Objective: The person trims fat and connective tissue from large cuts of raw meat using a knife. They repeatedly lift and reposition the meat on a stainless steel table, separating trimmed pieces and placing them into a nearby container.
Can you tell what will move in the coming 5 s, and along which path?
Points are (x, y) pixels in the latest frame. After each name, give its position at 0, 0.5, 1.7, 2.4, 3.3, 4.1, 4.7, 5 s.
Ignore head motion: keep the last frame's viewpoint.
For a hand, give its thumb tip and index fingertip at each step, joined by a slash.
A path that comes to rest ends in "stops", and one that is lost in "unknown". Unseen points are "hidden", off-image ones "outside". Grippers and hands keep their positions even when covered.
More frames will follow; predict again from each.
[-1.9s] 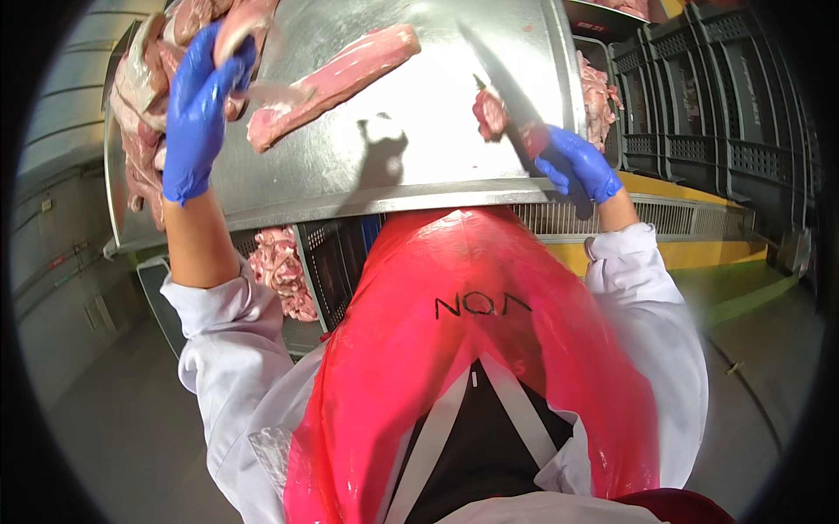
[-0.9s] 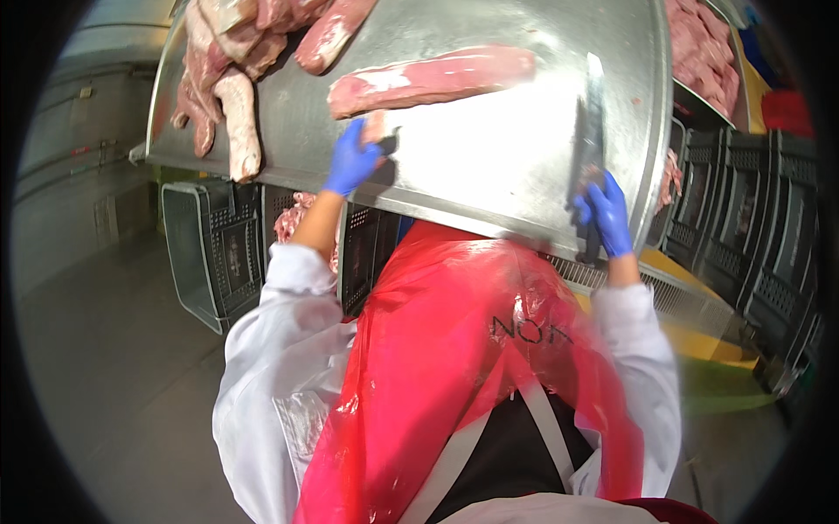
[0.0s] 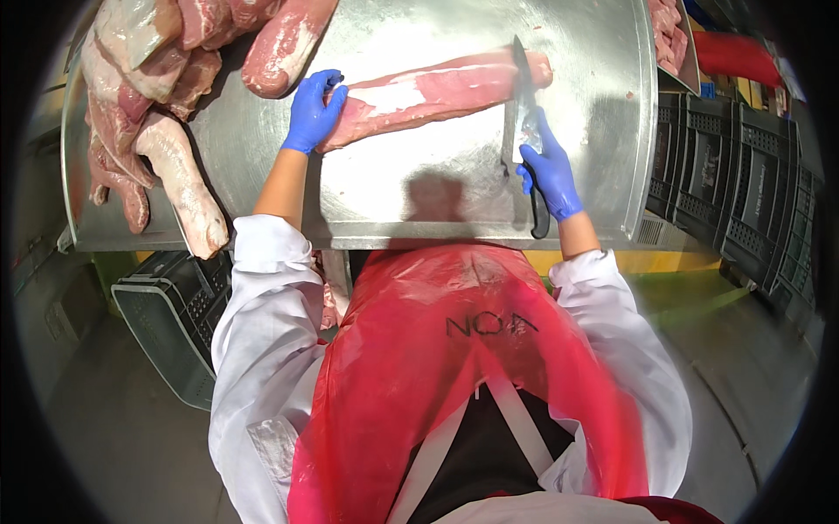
black-handled butcher knife: (528, 128) (553, 118) (502, 154) (481, 96) (561, 122) (464, 149) (470, 148) (456, 141)
slender pork loin: (433, 94) (437, 107) (445, 124) (449, 131) (469, 121) (459, 126) (452, 134) (452, 134)
small meat trimming: hidden hidden hidden hidden hidden (429, 126) (315, 177) (306, 230)
left hand: (345, 90)/(337, 74) (372, 149)/(370, 149) (465, 46)/(463, 38) outside (466, 121)/(441, 118) (429, 116)/(424, 116) (300, 175)/(297, 174) (280, 231)/(284, 228)
right hand: (524, 144)/(537, 110) (547, 133)/(567, 95) (509, 160)/(503, 119) (490, 108)/(487, 73) (563, 162)/(567, 119) (483, 159)/(453, 127) (500, 169)/(476, 135) (488, 163)/(468, 128)

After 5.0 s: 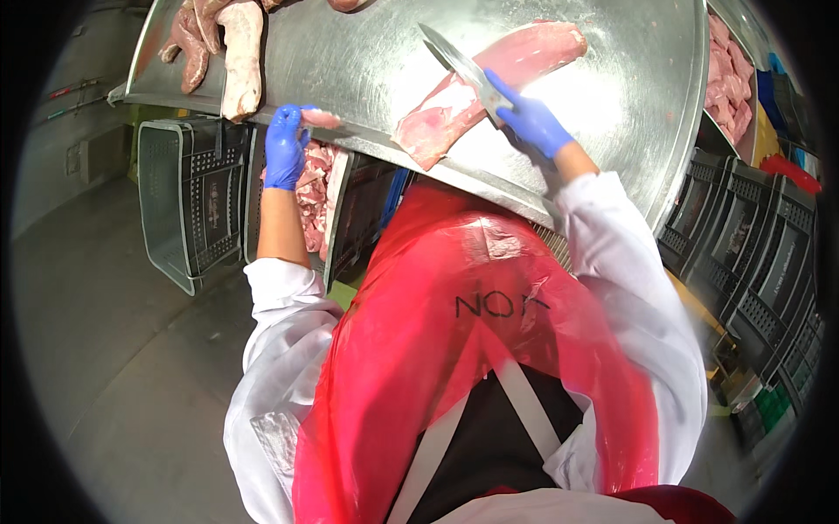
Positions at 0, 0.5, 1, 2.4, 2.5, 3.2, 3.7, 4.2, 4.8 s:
black-handled butcher knife: (482, 89) (493, 149) (555, 135) (428, 134) (432, 149) (453, 140) (587, 191) (612, 154) (554, 110)
slender pork loin: (480, 86) (485, 86) (496, 78) (460, 82) (456, 84) (462, 81) (503, 62) (491, 70) (496, 80)
strip of silverskin: hidden hidden hidden (378, 83) (371, 81) (268, 152) hidden hidden hidden
left hand: (298, 109)/(303, 110) (430, 147)/(416, 137) (480, 103)/(466, 99) (376, 54)/(380, 53) (369, 54)/(373, 51) (231, 185)/(233, 171) (532, 12)/(527, 22) (524, 34)/(516, 36) (540, 39)/(528, 42)
right hand: (507, 118)/(497, 82) (508, 178)/(510, 137) (552, 172)/(572, 134) (434, 143)/(437, 99) (436, 155)/(438, 111) (470, 176)/(468, 130) (581, 222)/(604, 186) (609, 174)/(629, 142) (563, 114)/(569, 83)

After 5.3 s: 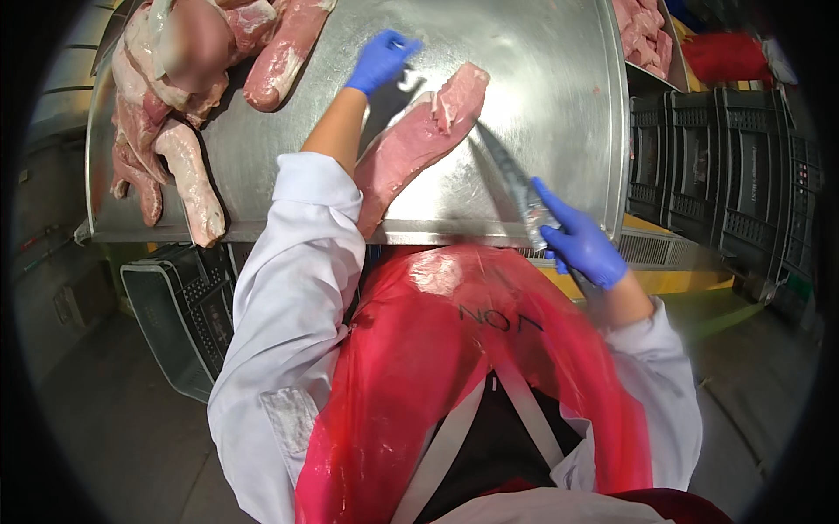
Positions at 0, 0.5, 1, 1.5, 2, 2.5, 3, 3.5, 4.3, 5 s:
black-handled butcher knife: (522, 196) (488, 106) (455, 129) (417, 194) (354, 225) (417, 129) (435, 186) (563, 193) (594, 154) (568, 150)
slender pork loin: (409, 147) (405, 147) (397, 155) (387, 166) (376, 158) (376, 158) (353, 125) outside hidden hidden
cut half of pork loin: hidden hidden hidden hidden hidden hidden (430, 109) (430, 109) outside outside
large fat-backed pork loin: (288, 47) (288, 47) (288, 47) (288, 47) (288, 47) (288, 47) (288, 47) (288, 47) (286, 25) (410, 86)
long meat strip: hidden hidden (453, 72) (380, 122) (234, 216) hidden hidden hidden hidden hidden
left hand: (424, 53)/(413, 51) (429, 91)/(429, 88) (448, 85)/(447, 82) (396, 62)/(398, 63) (101, 239)/(103, 213) (270, 318)/(248, 308) (345, 139)/(334, 123) outside outside (441, 128)/(420, 85)
right hand: (541, 227)/(534, 182) (495, 125)/(504, 88) (450, 122)/(448, 88) (434, 198)/(425, 158) (379, 242)/(357, 211) (430, 149)/(421, 110) (465, 218)/(453, 178) (573, 229)/(582, 187) (599, 207)/(612, 171) (564, 186)/(574, 157)

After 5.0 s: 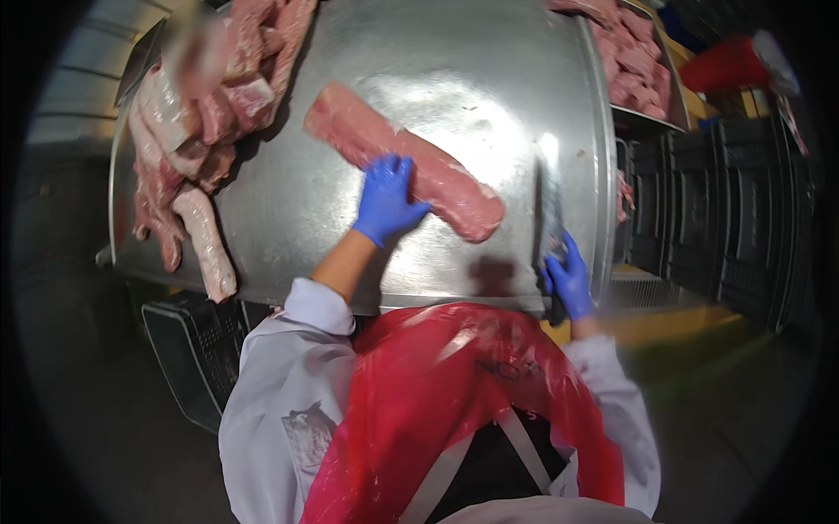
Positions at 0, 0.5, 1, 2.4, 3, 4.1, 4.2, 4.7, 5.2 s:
black-handled butcher knife: (552, 223) (524, 91) (491, 178) (478, 208) (474, 266) (503, 92) (511, 107) (544, 153) (476, 86)
large fat-backed pork loin: (404, 160) (462, 170) (479, 183) (485, 177) stops
small meat scrap: hidden hidden hidden (469, 176) (438, 180) (438, 187) stops
left hand: (425, 209)/(406, 165) (434, 218)/(405, 178) (399, 236)/(385, 217) (474, 174)/(471, 178) (444, 166)/(438, 168) (389, 178)/(382, 172) (383, 168)/(377, 164) (475, 95)/(459, 96) (461, 96)/(463, 99)
right hand: (547, 260)/(559, 228) (523, 121)/(533, 104) (494, 207)/(498, 165) (484, 238)/(489, 193) (474, 311)/(490, 264) (511, 104)/(509, 75) (511, 113)/(511, 86) (543, 189)/(553, 143) (499, 103)/(487, 78)

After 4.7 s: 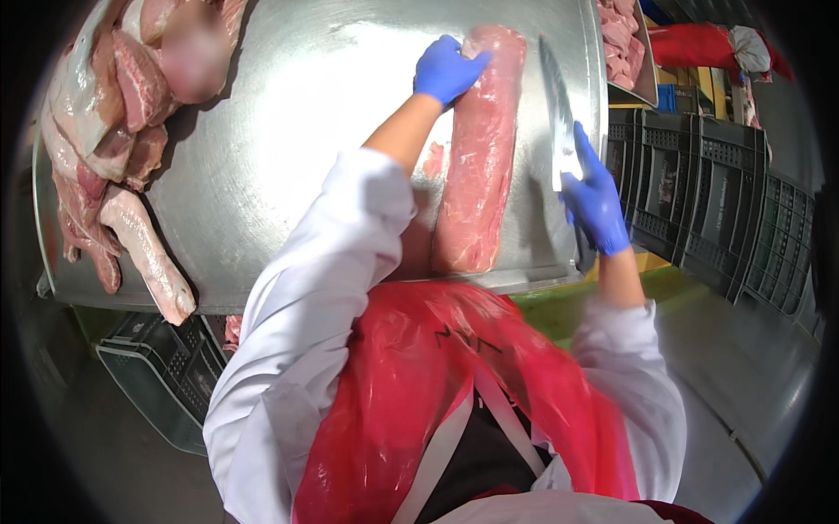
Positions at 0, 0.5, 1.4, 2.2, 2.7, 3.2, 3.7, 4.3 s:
black-handled butcher knife: (564, 138) (479, 47) (504, 170) (461, 166) (569, 48) (638, 18) (615, 196) (615, 206)
cut half of pork loin: hidden hidden hidden hidden outside (654, 6) hidden hidden
large fat-backed pork loin: (481, 147) (474, 145) (474, 145) (474, 145) (474, 145) (474, 145) (435, 122) (460, 135)
small meat scrap: (434, 161) (434, 161) (434, 161) (433, 151) (221, 298) hidden hidden hidden
fatty meat trimming: hidden (454, 49) (434, 51) (432, 149) (220, 297) hidden hidden hidden
left hand: (473, 55)/(447, 53) (452, 53)/(453, 57) (415, 22)/(419, 24) (431, 153)/(422, 155) (223, 303)/(221, 300) (316, 283)/(286, 265) (445, 162)/(405, 112) (445, 144)/(437, 106)
right hand: (562, 176)/(572, 128) (504, 69)/(491, 38) (529, 193)/(515, 147) (477, 203)/(482, 158) (563, 57)/(559, 49) (610, 6)/(605, 5) (615, 204)/(616, 186) (610, 231)/(615, 208)

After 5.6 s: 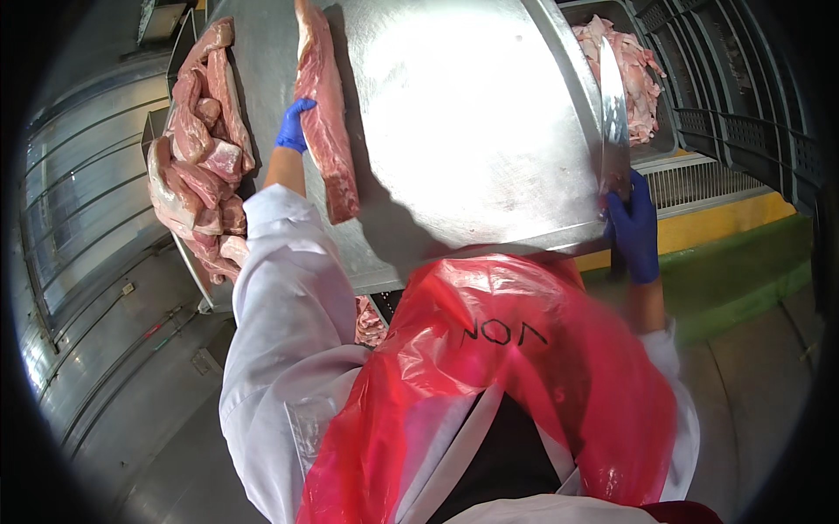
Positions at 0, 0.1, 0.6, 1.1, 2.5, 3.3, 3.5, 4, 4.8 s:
black-handled butcher knife: (615, 151) (616, 156) (410, 14) (396, 28) (413, 64) (440, 210) (435, 211) (548, 284) (610, 168)
large fat-backed pork loin: (326, 111) (336, 117) (368, 102) (379, 108) (385, 103) (420, 144) (419, 150) (410, 133) (401, 150)
white fat cap: hidden hidden hidden hidden hidden (413, 130) (416, 134) (370, 78) hidden
left hand: (317, 98)/(331, 91) (326, 96)/(330, 87) (360, 50)/(330, 29) (364, 51)/(336, 29) (381, 112)/(362, 81) (393, 110)/(370, 87) (385, 103)/(362, 82) (396, 120)/(368, 97) (393, 105)/(366, 89)
right hand: (610, 196)/(618, 169) (608, 199)/(618, 172) (403, 20)/outside (384, 31)/(379, 17) (403, 60)/(400, 28) (445, 197)/(431, 162) (437, 224)/(445, 180) (551, 328)/(565, 281) (615, 207)/(626, 143)

